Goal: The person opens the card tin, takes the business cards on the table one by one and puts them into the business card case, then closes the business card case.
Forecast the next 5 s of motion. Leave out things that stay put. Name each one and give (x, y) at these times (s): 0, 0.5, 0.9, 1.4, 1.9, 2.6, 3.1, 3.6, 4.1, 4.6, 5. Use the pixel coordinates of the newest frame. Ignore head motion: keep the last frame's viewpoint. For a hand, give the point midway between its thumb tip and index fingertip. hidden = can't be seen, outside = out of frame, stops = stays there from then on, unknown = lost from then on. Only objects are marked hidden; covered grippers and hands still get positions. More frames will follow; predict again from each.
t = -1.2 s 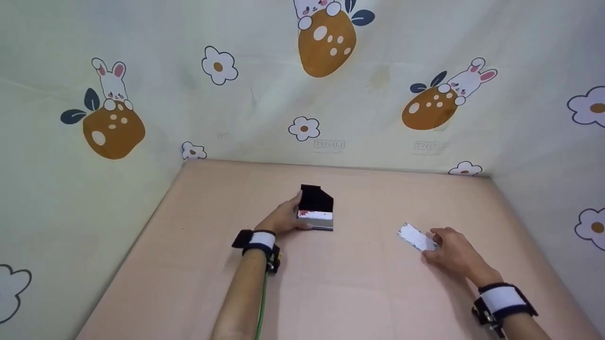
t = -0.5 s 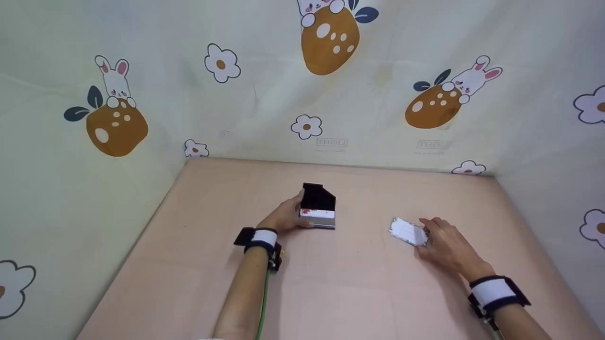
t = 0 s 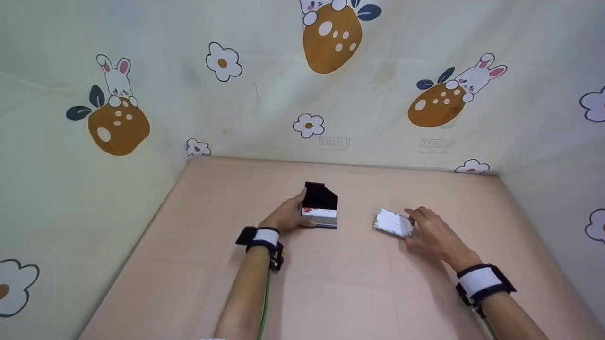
stack of white business cards: (393, 224) (378, 217) (366, 214) (351, 208) (337, 205) (322, 204) (318, 206) (318, 206) (317, 207) (317, 211) (317, 212)
right hand: (404, 227) (387, 221) (374, 218) (359, 213) (344, 208) (329, 208) (325, 213) (325, 211) (324, 213) (326, 221) (328, 223)

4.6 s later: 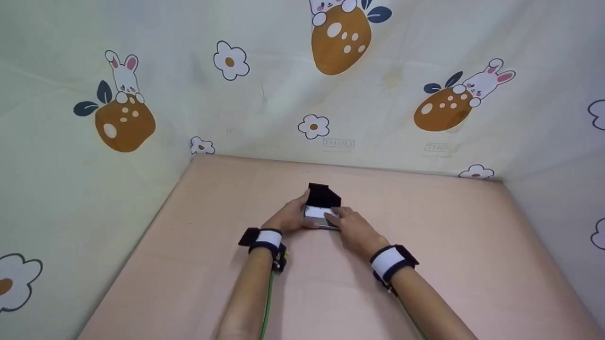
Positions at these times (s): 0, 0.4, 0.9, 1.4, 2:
right hand: (329, 222) (331, 225) (333, 221) (342, 207) (345, 216)

